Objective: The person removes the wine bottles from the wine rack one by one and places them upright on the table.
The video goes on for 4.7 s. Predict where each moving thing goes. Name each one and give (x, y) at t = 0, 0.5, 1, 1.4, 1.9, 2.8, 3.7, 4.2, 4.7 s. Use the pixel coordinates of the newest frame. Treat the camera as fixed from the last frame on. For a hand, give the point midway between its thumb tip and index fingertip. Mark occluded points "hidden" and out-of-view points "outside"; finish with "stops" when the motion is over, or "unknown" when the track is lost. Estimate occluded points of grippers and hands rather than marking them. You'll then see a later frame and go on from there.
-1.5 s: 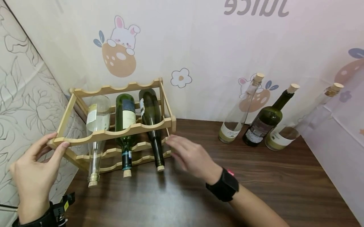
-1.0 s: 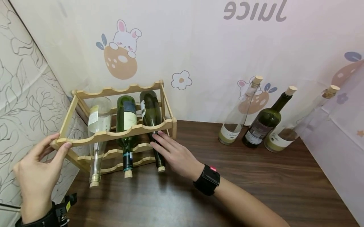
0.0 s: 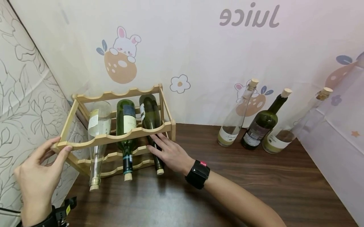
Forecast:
tall dark olive tapered wine bottle: (152, 126) (152, 126) (153, 129) (154, 136) (157, 143) (174, 167) (210, 174) (239, 164) (286, 152)
right hand: (160, 148) (159, 147) (162, 151) (164, 157) (169, 167) (190, 200) (227, 173) (249, 150) (311, 133)

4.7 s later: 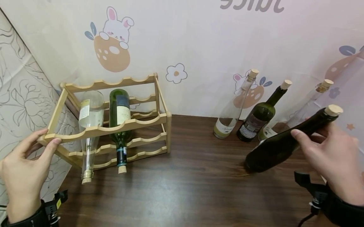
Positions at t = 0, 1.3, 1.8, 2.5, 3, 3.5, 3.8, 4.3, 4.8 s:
tall dark olive tapered wine bottle: (283, 146) (303, 146) stops
right hand: (309, 127) (338, 126) (336, 129) (245, 139) (160, 157) (129, 157) (123, 147) stops

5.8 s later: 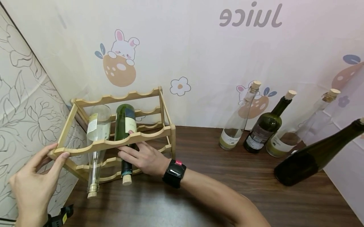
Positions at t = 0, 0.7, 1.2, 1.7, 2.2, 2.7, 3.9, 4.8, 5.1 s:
green wine bottle with blue and cream label: (126, 134) (126, 143) (127, 156) (130, 166) (137, 177) (147, 194) (212, 180) (269, 158) (273, 158)
right hand: (129, 152) (131, 165) (132, 181) (138, 197) (149, 212) (168, 220) (220, 169) (292, 149) (298, 147)

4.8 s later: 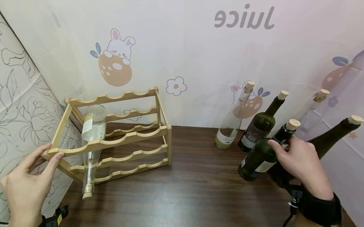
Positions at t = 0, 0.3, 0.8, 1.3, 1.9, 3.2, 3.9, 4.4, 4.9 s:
right hand: (284, 148) (290, 145) (294, 142) (293, 142) (293, 143) (194, 169) (135, 183) (105, 178) (90, 175)

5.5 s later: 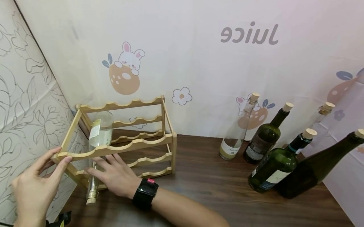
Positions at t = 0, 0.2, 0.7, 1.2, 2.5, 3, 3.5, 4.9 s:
clear glass wine bottle with cork: (99, 147) (99, 147) (100, 147) (99, 145) (100, 168) (95, 183) hidden (229, 163)
right hand: (97, 173) (95, 170) (94, 169) (93, 168) (101, 199) (94, 214) unknown

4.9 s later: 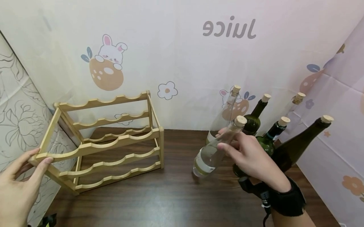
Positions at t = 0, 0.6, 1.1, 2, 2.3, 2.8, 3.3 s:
clear glass wine bottle with cork: (214, 153) (229, 149) stops
right hand: (223, 141) (238, 135) (239, 135) (239, 132) (239, 132) (240, 132) (242, 132)

